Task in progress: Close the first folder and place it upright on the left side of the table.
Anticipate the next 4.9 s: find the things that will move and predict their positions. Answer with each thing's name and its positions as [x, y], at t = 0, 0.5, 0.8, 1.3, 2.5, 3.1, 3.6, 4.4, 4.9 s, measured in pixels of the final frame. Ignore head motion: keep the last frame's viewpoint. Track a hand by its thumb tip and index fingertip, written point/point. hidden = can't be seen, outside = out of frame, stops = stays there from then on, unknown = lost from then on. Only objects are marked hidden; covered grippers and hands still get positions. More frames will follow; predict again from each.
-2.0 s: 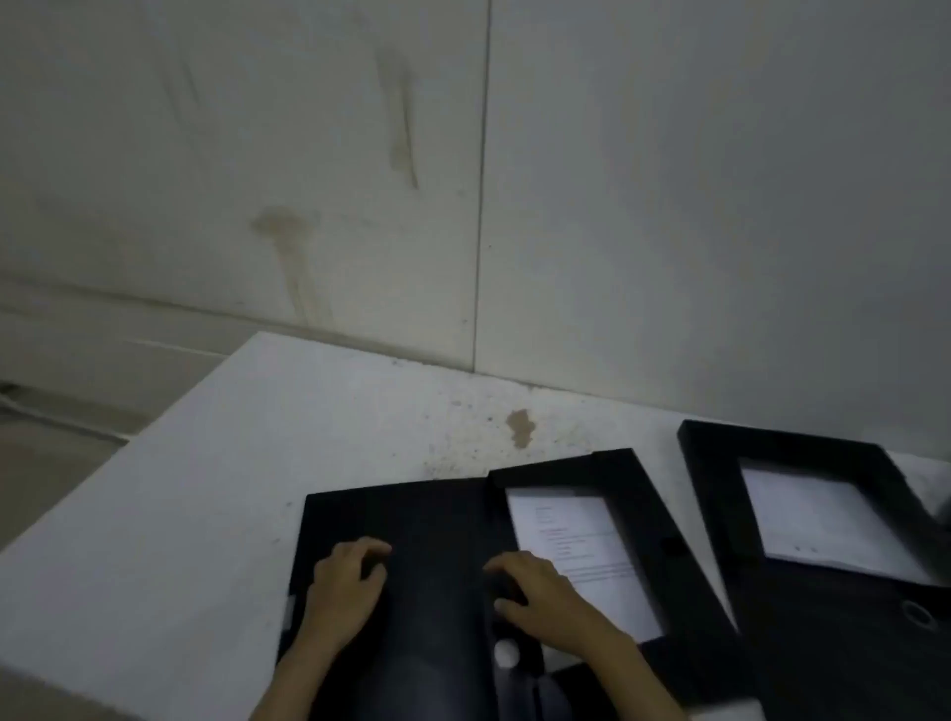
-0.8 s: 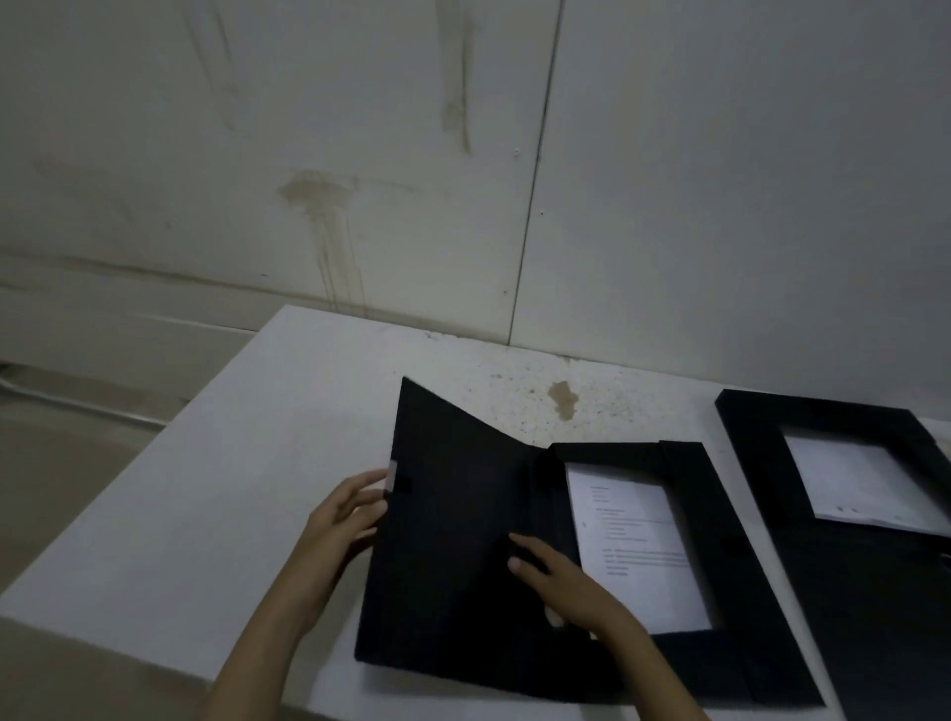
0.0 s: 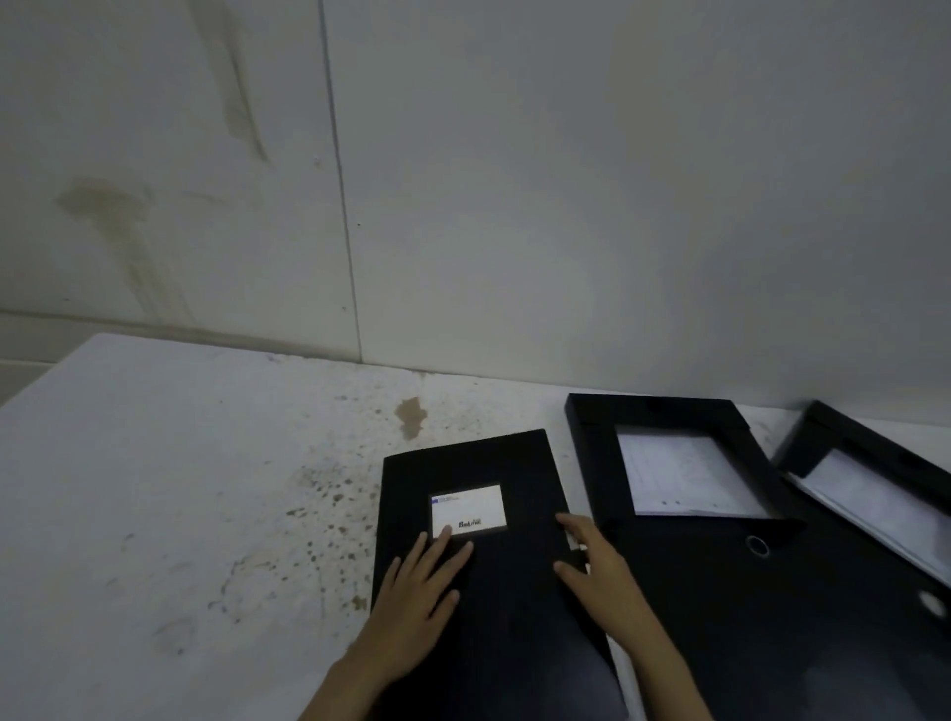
black box folder with white label: [490, 587] [485, 590] [481, 591] [440, 584] outside [78, 306] [96, 292] [119, 309] [119, 309]
left hand: [461, 580]/[484, 551] [472, 595]/[469, 544] [458, 599]/[429, 544] [351, 576]/[329, 576] outside outside [20, 325]/outside [24, 402]/[16, 406] [316, 503]/[323, 504]
right hand: [552, 568]/[548, 514] [546, 592]/[553, 551] [552, 592]/[575, 545] [495, 582]/[509, 551] outside outside outside [41, 345]/[55, 312] [377, 491]/[369, 483]

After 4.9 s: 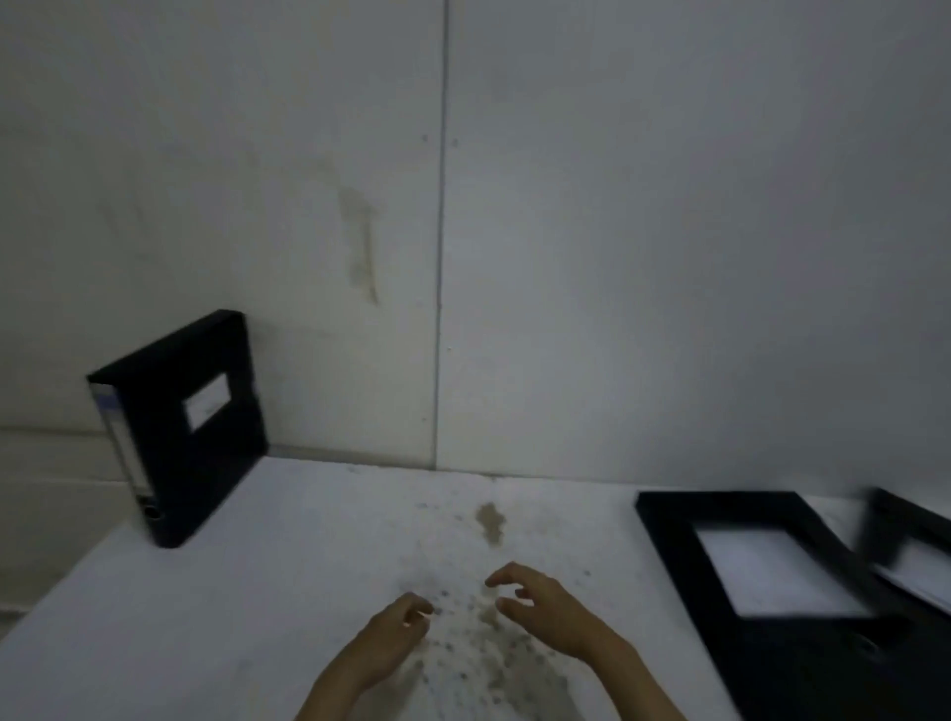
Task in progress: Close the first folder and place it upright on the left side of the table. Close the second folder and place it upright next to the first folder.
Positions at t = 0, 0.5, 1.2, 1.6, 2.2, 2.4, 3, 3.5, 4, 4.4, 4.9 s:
black box folder with white label: [802, 610] [802, 610] [802, 610] [875, 674] [863, 674] [831, 666] [765, 616] [749, 632] [692, 641] [689, 649] [703, 646]
left hand: [439, 619]/[444, 619] [603, 703]/[612, 703] [698, 719]/[700, 696] [764, 717]/[733, 664] [721, 709]/[716, 701] [653, 705]/[696, 716] [667, 624]/[638, 595] [701, 695]/[698, 622] [721, 719]/[675, 638] outside/[689, 665] outside/[692, 658]
right hand: [504, 603]/[493, 594] outside/[695, 717] outside/[811, 689] outside/[905, 699] outside/[922, 689] [880, 719]/[858, 695] outside outside/[669, 707] [713, 647]/[690, 601] [725, 675]/[709, 626] [733, 683]/[724, 622]

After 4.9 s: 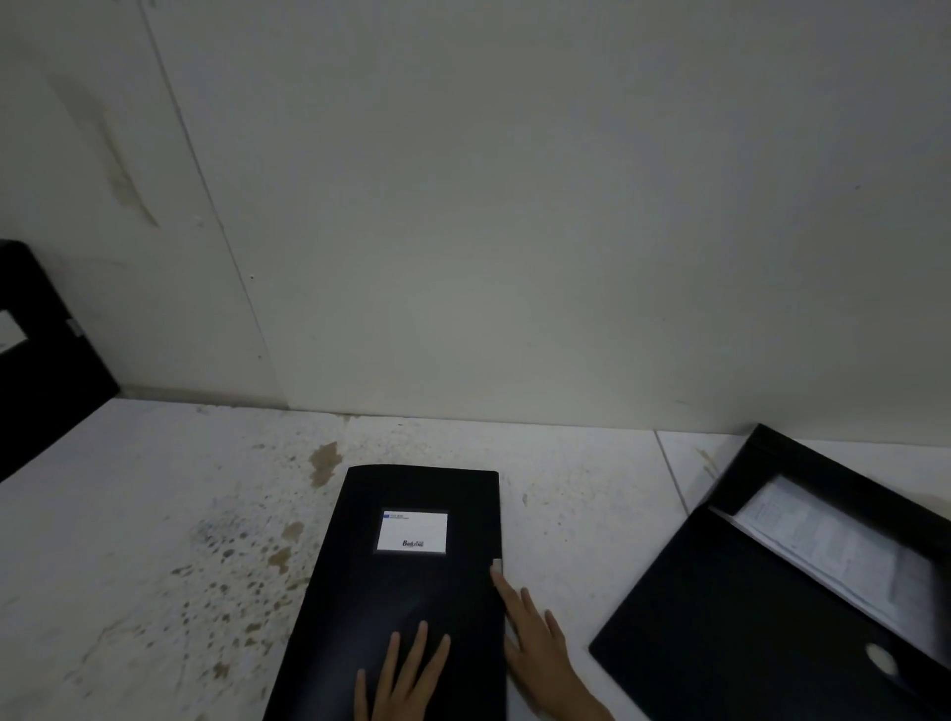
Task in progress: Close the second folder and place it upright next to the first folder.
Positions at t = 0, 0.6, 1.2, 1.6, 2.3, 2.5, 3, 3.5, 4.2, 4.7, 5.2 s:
black box folder with white label: [401, 598] [403, 602] [323, 632] [119, 604] outside outside outside outside [30, 350] [26, 352] [28, 367]
left hand: outside/[447, 603] outside/[454, 629] [206, 650]/[186, 639] outside outside outside outside outside outside outside outside
right hand: [492, 627]/[493, 567] [495, 603]/[492, 560] [355, 672]/[393, 601] [98, 658]/[183, 559] [47, 493]/[33, 424] [58, 500]/[40, 429] outside outside outside outside outside

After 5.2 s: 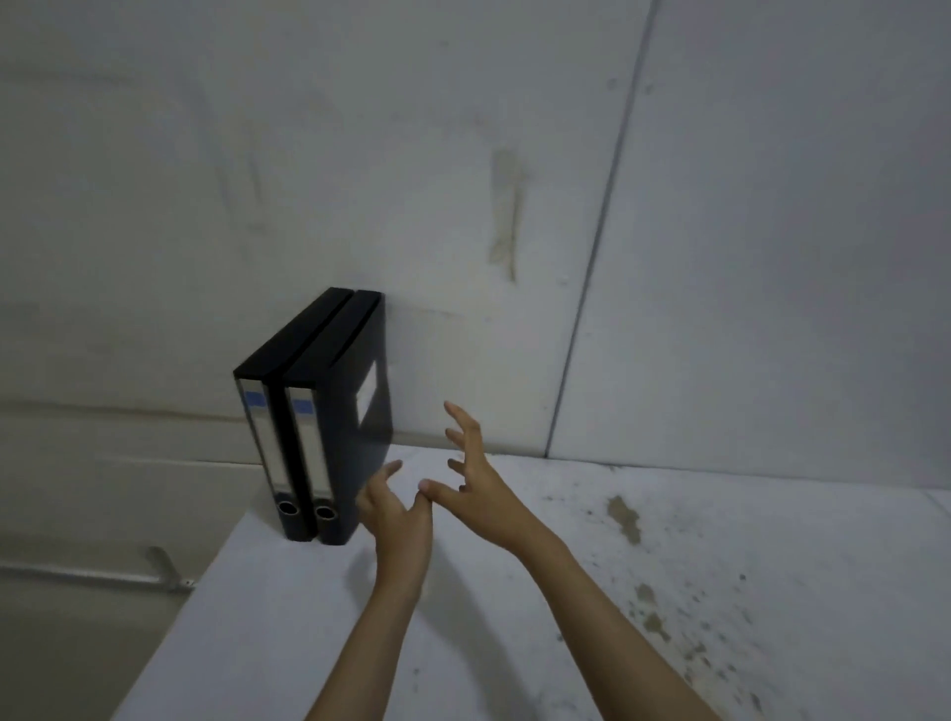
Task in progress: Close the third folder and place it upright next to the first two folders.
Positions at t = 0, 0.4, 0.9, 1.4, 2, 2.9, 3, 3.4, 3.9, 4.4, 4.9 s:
left hand: [423, 483]/[398, 457] [717, 608]/[730, 589] [939, 687]/outside outside outside outside outside [911, 646]/[871, 632] outside outside outside
right hand: [418, 482]/[445, 403] [798, 606]/[775, 575] outside outside outside outside outside outside outside outside outside

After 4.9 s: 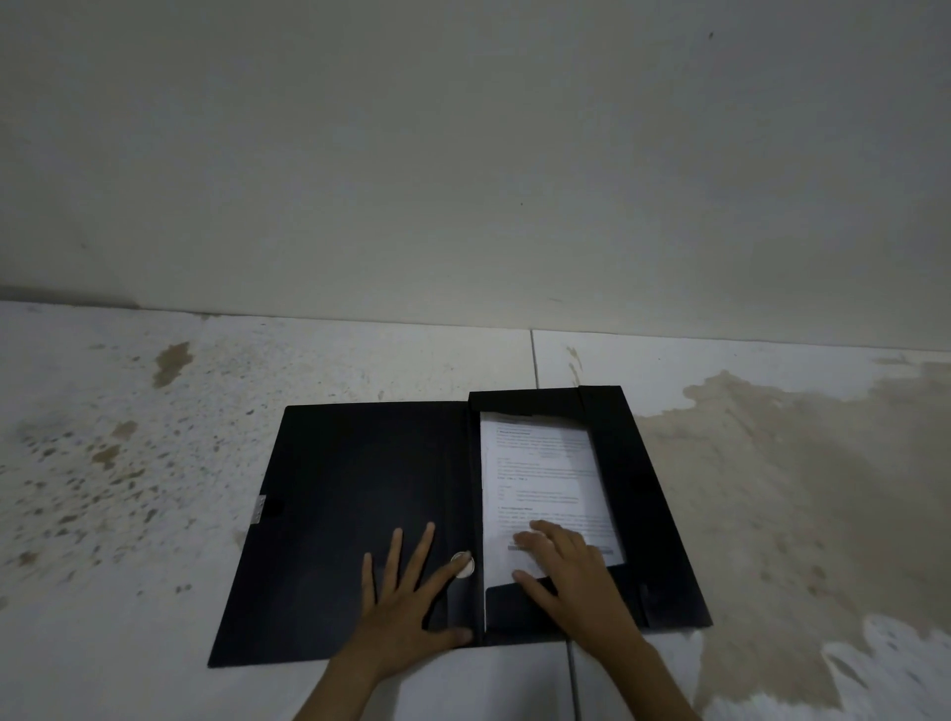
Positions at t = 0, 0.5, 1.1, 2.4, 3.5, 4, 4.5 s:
black box folder with white label: [464, 523] [453, 527] [451, 523] [548, 524] [350, 505] outside outside
left hand: [473, 641]/[474, 559] [399, 569]/[369, 513] [277, 545]/[199, 555] [510, 589]/[512, 544] [278, 544]/[243, 502] outside outside
right hand: [515, 578]/[519, 538] [511, 596]/[528, 612] [412, 629]/[419, 588] [601, 544]/[630, 506] [409, 511]/[444, 462] outside outside

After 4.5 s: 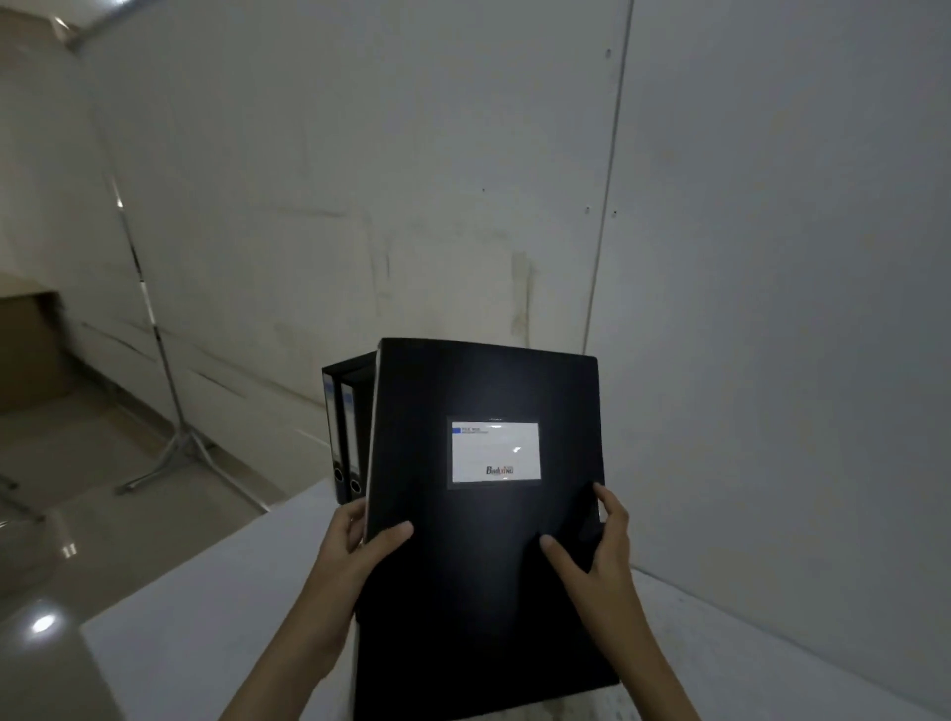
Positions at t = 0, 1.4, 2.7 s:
black box folder with white label: [487, 520] [357, 443] [403, 410]
left hand: [408, 520]/[394, 494] [342, 454]/[318, 426] [405, 439]/[350, 411]
right hand: [539, 544]/[586, 481] [393, 398]/[429, 359] [401, 422]/[393, 376]

